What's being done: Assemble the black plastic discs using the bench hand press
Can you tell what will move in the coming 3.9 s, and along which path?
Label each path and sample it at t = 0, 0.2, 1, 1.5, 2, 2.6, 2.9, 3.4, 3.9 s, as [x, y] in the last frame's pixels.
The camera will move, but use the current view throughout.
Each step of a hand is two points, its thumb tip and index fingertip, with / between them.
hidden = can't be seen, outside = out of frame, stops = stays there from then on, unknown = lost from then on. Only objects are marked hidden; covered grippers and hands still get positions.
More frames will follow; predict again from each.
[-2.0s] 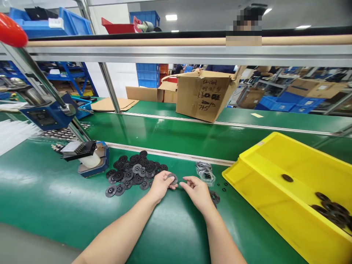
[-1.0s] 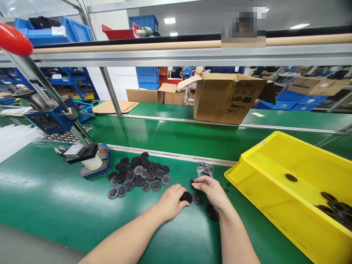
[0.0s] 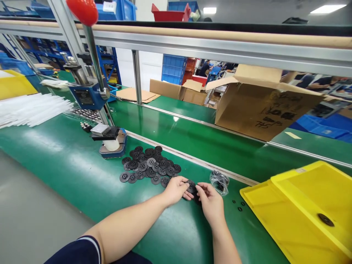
black plastic disc: [191, 188] [191, 187] [191, 187] [177, 171] [178, 168] stops
black plastic disc: hidden hidden hidden [197, 198] [199, 200] [189, 185] stops
left hand: [193, 183]/[189, 182] [193, 183]/[190, 183] [195, 186]/[189, 185] [180, 175]/[181, 171] [199, 209]/[204, 199] [193, 181]/[189, 180] [194, 183]/[191, 182] [194, 184]/[190, 181] [194, 186]/[192, 183]
right hand: [197, 186]/[197, 185] [195, 186]/[195, 182] [194, 190]/[198, 184] [220, 187]/[218, 182] [222, 188]/[220, 185] [225, 186]/[227, 184] [207, 186]/[206, 182] [192, 187]/[192, 187] [192, 188]/[191, 188]

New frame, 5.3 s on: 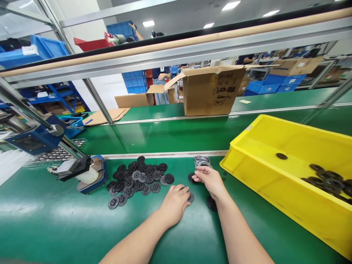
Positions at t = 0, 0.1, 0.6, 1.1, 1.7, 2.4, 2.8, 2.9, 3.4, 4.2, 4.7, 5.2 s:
black plastic disc: [190, 197] [189, 198] [178, 182] [178, 182] [175, 182] [170, 177] [170, 179] [171, 179] [168, 177] stops
black plastic disc: [192, 177] [192, 177] [192, 177] [192, 177] [192, 177] [192, 177] [190, 178] [191, 178] [191, 179] [186, 183] [180, 184] [177, 183]
left hand: [191, 204]/[195, 196] [189, 204]/[194, 195] [179, 179]/[179, 179] [177, 178]/[178, 177] [177, 178]/[176, 180] [171, 174]/[171, 174] [167, 176]/[165, 167] [168, 176]/[167, 167] [187, 189]/[185, 178] [183, 184]/[177, 172] [180, 180]/[181, 180] [180, 180]/[179, 181]
right hand: [193, 171]/[195, 168] [192, 172]/[194, 170] [180, 178]/[181, 178] [177, 181]/[177, 181] [182, 177]/[181, 175] [193, 173]/[192, 170] [192, 176]/[191, 177] [192, 176]/[191, 177] [193, 177]/[191, 176] [185, 180]/[190, 181] [180, 181]/[181, 181] [179, 182]/[181, 183]

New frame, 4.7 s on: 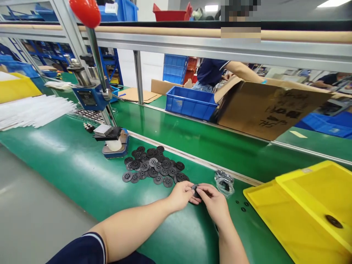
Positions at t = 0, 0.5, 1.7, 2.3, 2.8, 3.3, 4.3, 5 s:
black plastic disc: [196, 191] [194, 189] [187, 182] [184, 175] [184, 175] hidden hidden hidden
black plastic disc: [225, 228] [225, 228] [225, 228] [216, 222] [209, 218] [198, 195] [195, 191] [195, 189]
left hand: [200, 190]/[197, 188] [199, 189]/[195, 188] [189, 182]/[188, 180] unknown
right hand: [198, 189]/[197, 189] [197, 189]/[196, 191] [229, 192]/[225, 190] unknown

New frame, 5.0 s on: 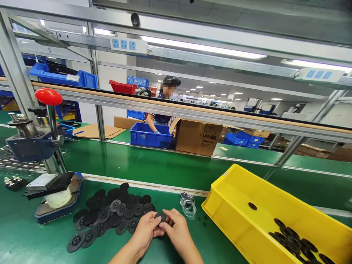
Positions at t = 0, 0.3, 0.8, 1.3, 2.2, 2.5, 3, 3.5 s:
black plastic disc: [161, 219] [158, 220] [156, 220] stops
left hand: [163, 215]/[161, 217] [161, 218]/[160, 213] [159, 220]/[162, 212] [163, 226]/[167, 221] [164, 228]/[168, 227] [165, 231]/[169, 232] stops
right hand: [165, 221]/[161, 212] [201, 210]/[199, 213] [199, 217]/[199, 218] [205, 217]/[207, 221] [200, 220]/[200, 222] [199, 222]/[199, 224] [192, 221]/[192, 220] [204, 219]/[205, 215]

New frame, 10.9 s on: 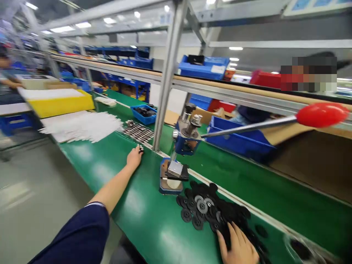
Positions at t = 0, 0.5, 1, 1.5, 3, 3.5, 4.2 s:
small black and metal part: [139, 150] [140, 154] [141, 157] [140, 170] [194, 224] [197, 221] [195, 219]
black plastic disc: hidden [217, 216] [217, 216] [216, 216] [199, 228] [198, 221] [197, 220]
black plastic disc: hidden hidden hidden hidden [241, 238] [238, 244] [212, 244]
left hand: [143, 153]/[140, 150] [142, 157]/[141, 155] [141, 161]/[141, 159] [145, 165]/[141, 171] [200, 236]/[193, 232] [199, 228]/[194, 226] [199, 230]/[194, 224]
right hand: [220, 235]/[227, 225] [215, 224]/[219, 214] [214, 218]/[215, 212] [213, 218]/[213, 211] [198, 244]/[199, 225] [236, 247]/[240, 239] [209, 251]/[210, 247]

